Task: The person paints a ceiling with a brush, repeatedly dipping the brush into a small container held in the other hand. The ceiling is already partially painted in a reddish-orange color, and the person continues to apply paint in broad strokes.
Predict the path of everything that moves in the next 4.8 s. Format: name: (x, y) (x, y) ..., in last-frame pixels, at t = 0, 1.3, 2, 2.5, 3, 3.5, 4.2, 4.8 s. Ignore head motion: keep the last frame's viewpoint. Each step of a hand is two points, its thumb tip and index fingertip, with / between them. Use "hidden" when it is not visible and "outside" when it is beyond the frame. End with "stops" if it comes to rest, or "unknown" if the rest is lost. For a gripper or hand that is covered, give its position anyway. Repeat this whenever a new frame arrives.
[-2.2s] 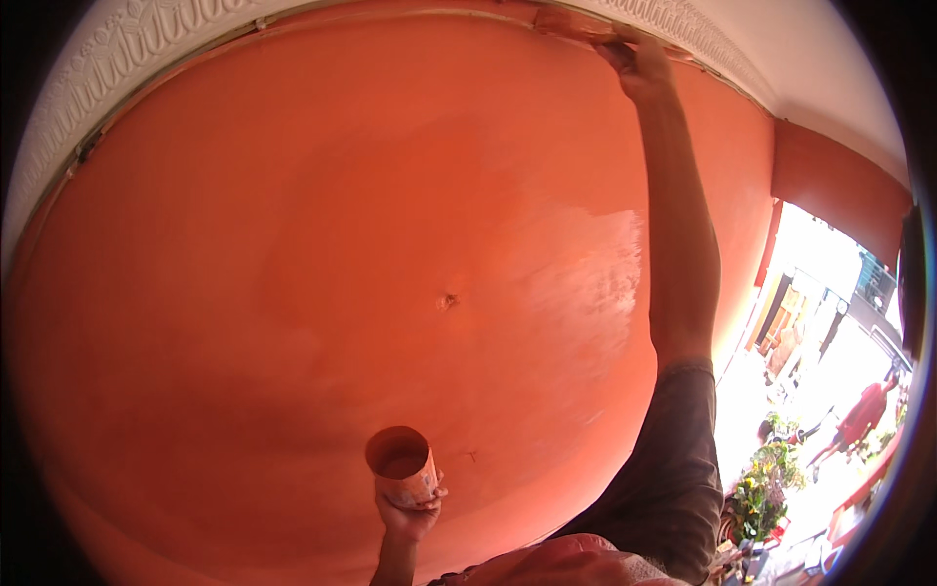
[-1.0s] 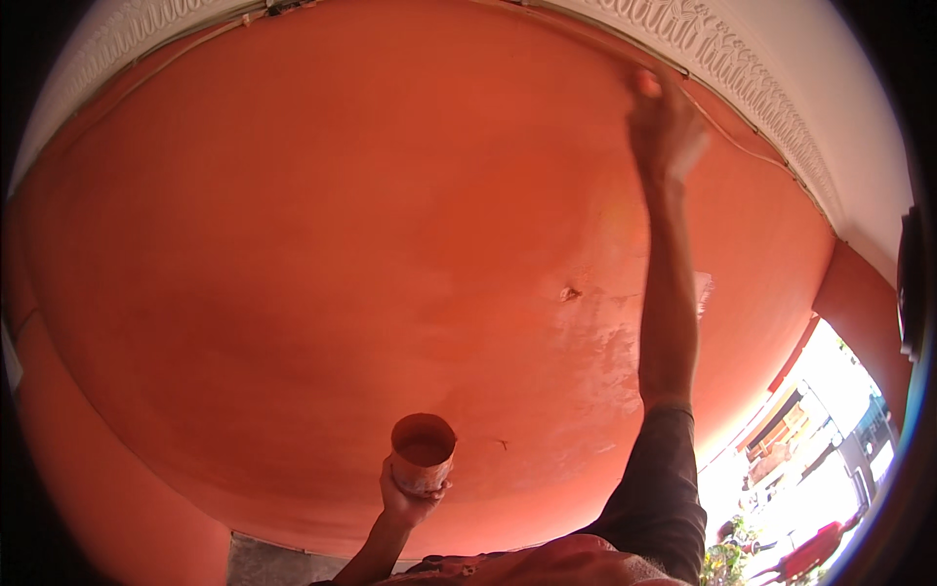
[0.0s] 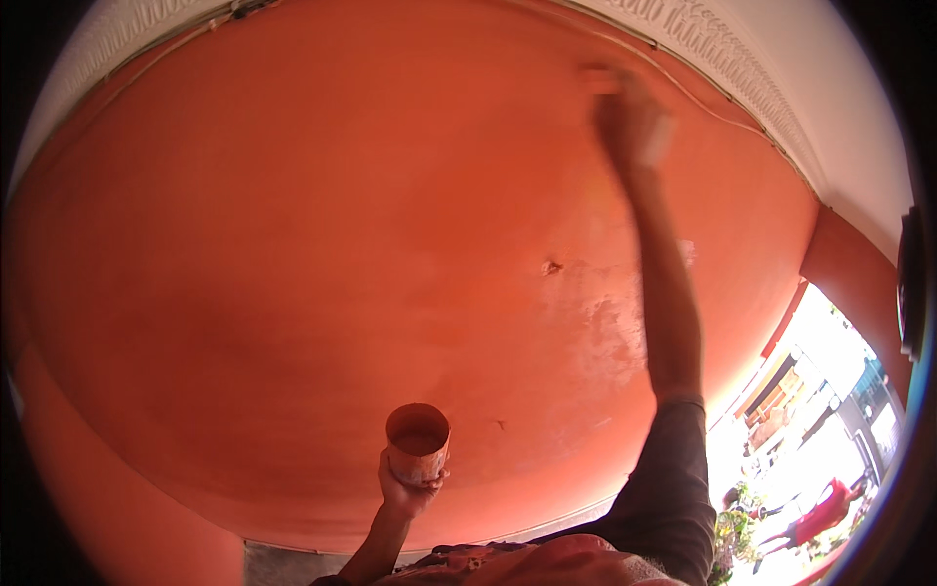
wide paintbrush with orange-tipped handle: (603, 81) (616, 129) (555, 115) (254, 115) (692, 81) outside outside (722, 107)
right hand: (607, 92)/(612, 92) (619, 111)/(621, 118) (554, 93)/(547, 102) (292, 114)/(288, 101) (666, 62)/(678, 68) outside outside (716, 93)/(717, 104)

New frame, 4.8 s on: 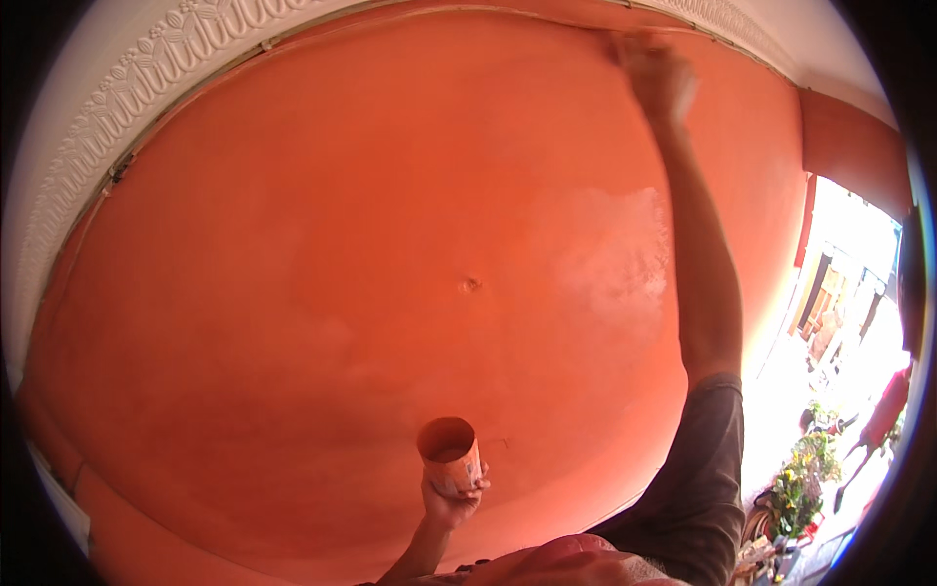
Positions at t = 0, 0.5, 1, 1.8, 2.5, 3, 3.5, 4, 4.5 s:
wide paintbrush with orange-tipped handle: (638, 47) (539, 31) (487, 117) (453, 33) (612, 71) (608, 61) (452, 24) (624, 30) (601, 67)
right hand: (625, 35)/(633, 45) (522, 16)/(530, 25) (495, 122)/(482, 116) (438, 42)/(443, 33) (618, 83)/(606, 60) (603, 67)/(596, 41) (428, 27)/(442, 19) (617, 5)/(619, 4) (603, 52)/(602, 56)

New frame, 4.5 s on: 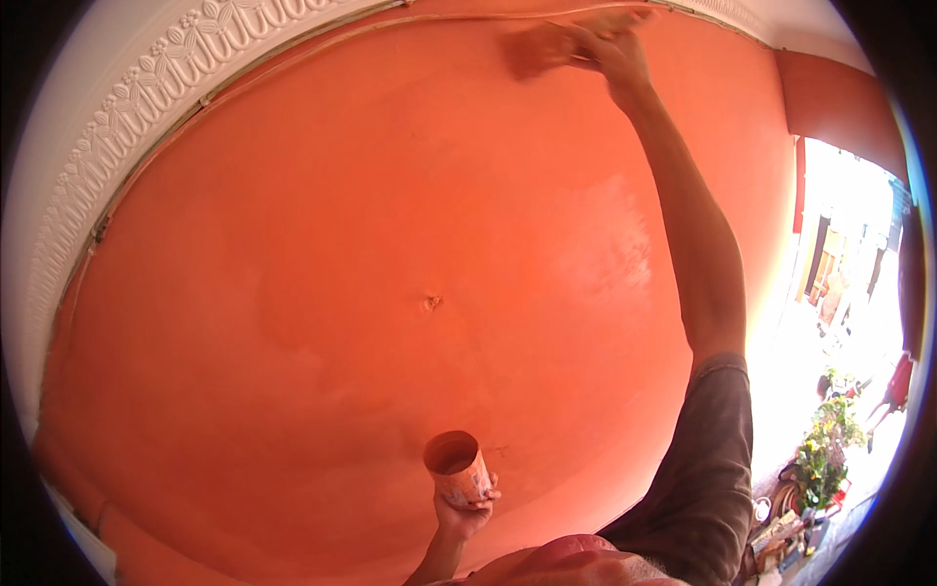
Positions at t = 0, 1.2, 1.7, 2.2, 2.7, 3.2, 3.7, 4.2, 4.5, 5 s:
wide paintbrush with orange-tipped handle: (571, 41) (376, 191) (525, 74) (575, 30) (463, 64) (343, 180) (412, 152) (529, 55) (305, 281) (447, 50)
small cylindrical paint container: (457, 467) (465, 464) (474, 462) (476, 463) (478, 463) (472, 462) (481, 461) (481, 463) (473, 465) (484, 462)
left hand: (446, 473)/(480, 467) (450, 468)/(488, 461) (456, 468)/(493, 461) (455, 467)/(494, 460) (459, 470)/(495, 461) (448, 470)/(491, 460) (455, 470)/(499, 459) (455, 471)/(498, 461) (452, 473)/(491, 462) (457, 470)/(498, 458)
right hand: (570, 25)/(570, 29) (389, 187)/(360, 177) (527, 83)/(509, 65) (549, 23)/(551, 24) (448, 55)/(456, 51) (338, 192)/(316, 174) (425, 163)/(400, 146) (489, 52)/(500, 56) (317, 268)/(295, 266) (446, 53)/(435, 50)

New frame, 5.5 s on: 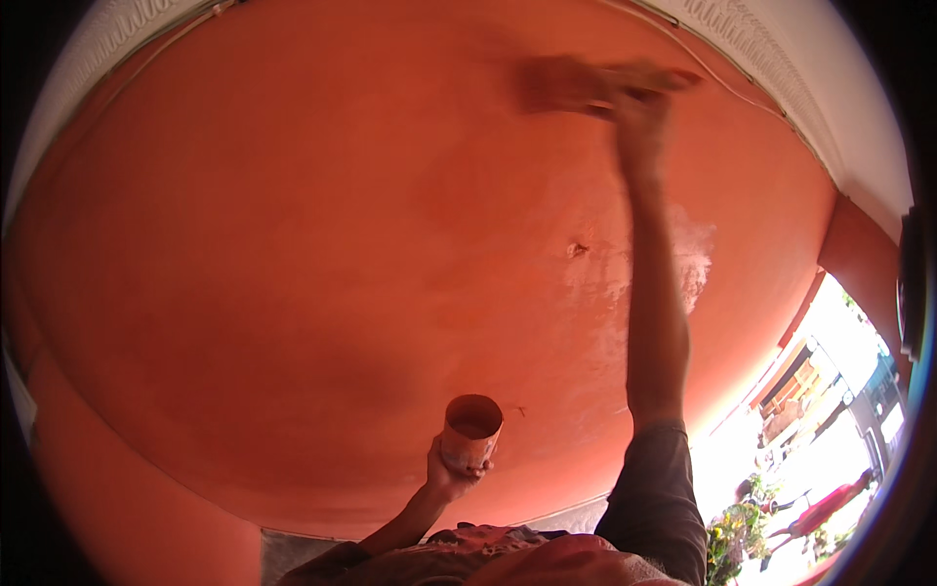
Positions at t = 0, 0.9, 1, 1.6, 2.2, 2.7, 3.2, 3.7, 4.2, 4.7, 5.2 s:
wide paintbrush with orange-tipped handle: (603, 85) (683, 110) (624, 111) (541, 352) (521, 417) (498, 421) (477, 429) (488, 420) (469, 431) (474, 425) (478, 398)
small cylindrical paint container: (470, 431) (465, 435) (465, 435) (464, 435) (487, 445) (485, 447) (468, 448) (470, 449) (471, 452) (472, 445) (474, 438)
left hand: (443, 430)/(484, 431) (434, 438)/(477, 434) (435, 436)/(478, 433) (437, 429)/(484, 435) (463, 427)/(499, 438) (453, 426)/(493, 434) (432, 426)/(476, 421) (438, 427)/(476, 426) (447, 433)/(479, 437) (445, 424)/(475, 430) (444, 421)/(471, 425)
right hand: (617, 72)/(616, 74) (666, 97)/(665, 98) (613, 108)/(605, 100) (534, 349)/(543, 342) (511, 424)/(515, 419) (490, 430)/(492, 417) (471, 445)/(471, 425) (477, 423)/(488, 413) (473, 432)/(465, 424) (490, 434)/(480, 431) (474, 404)/(487, 402)

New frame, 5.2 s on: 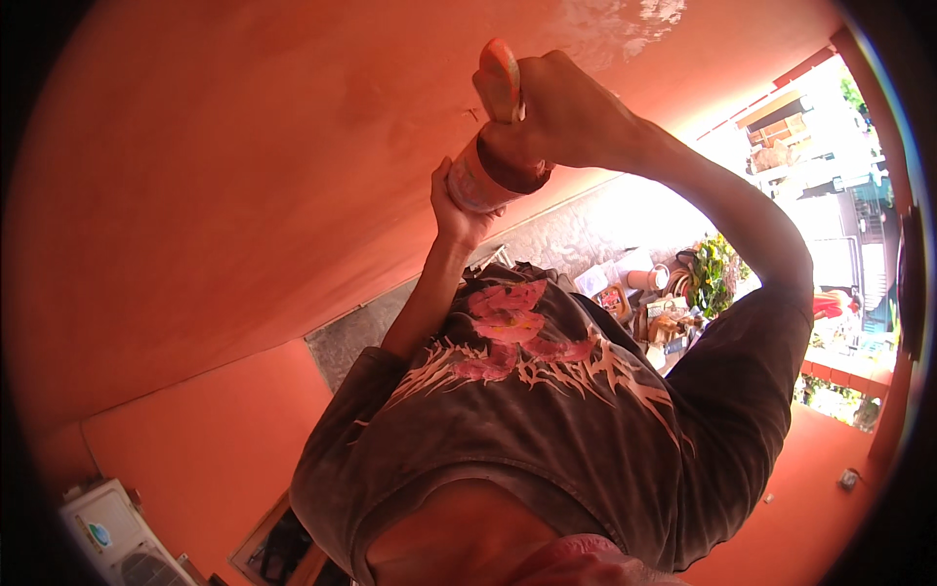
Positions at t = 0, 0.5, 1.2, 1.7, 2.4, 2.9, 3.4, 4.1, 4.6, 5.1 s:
wide paintbrush with orange-tipped handle: (504, 114) (511, 103) (578, 101) (602, 84) hidden hidden hidden hidden hidden hidden
small cylindrical paint container: (493, 170) (507, 171) (514, 163) (509, 132) (451, 141) (455, 155) (459, 146) (467, 145) (458, 150) (462, 153)
left hand: (442, 157)/(483, 151) (455, 158)/(499, 153) (461, 144)/(508, 132) (467, 128)/(522, 129) (424, 144)/(482, 137) (434, 159)/(479, 150) (442, 146)/(494, 134) (448, 140)/(499, 138) (440, 154)/(485, 146) (441, 157)/(484, 148)
right hand: (501, 127)/(522, 117) (511, 105)/(510, 90) (574, 98)/(584, 92) (638, 84)/(618, 73) unknown

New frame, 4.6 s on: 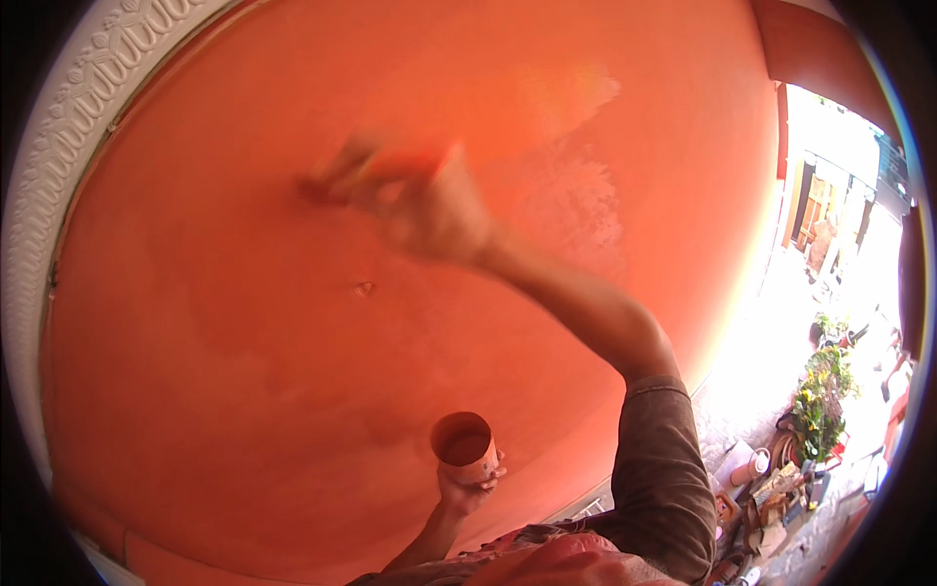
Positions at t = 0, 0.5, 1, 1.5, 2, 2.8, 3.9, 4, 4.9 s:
wide paintbrush with orange-tipped handle: (366, 173) (456, 74) (634, 1) (390, 60) (266, 252) (400, 301) (699, 135) (694, 134) (567, 183)
right hand: (365, 196)/(340, 181) (458, 85)/(435, 57) outside (371, 69)/(373, 51) (284, 249)/(249, 242) (416, 275)/(397, 254) (686, 129)/(681, 125) (686, 129)/(679, 124) (575, 191)/(564, 173)

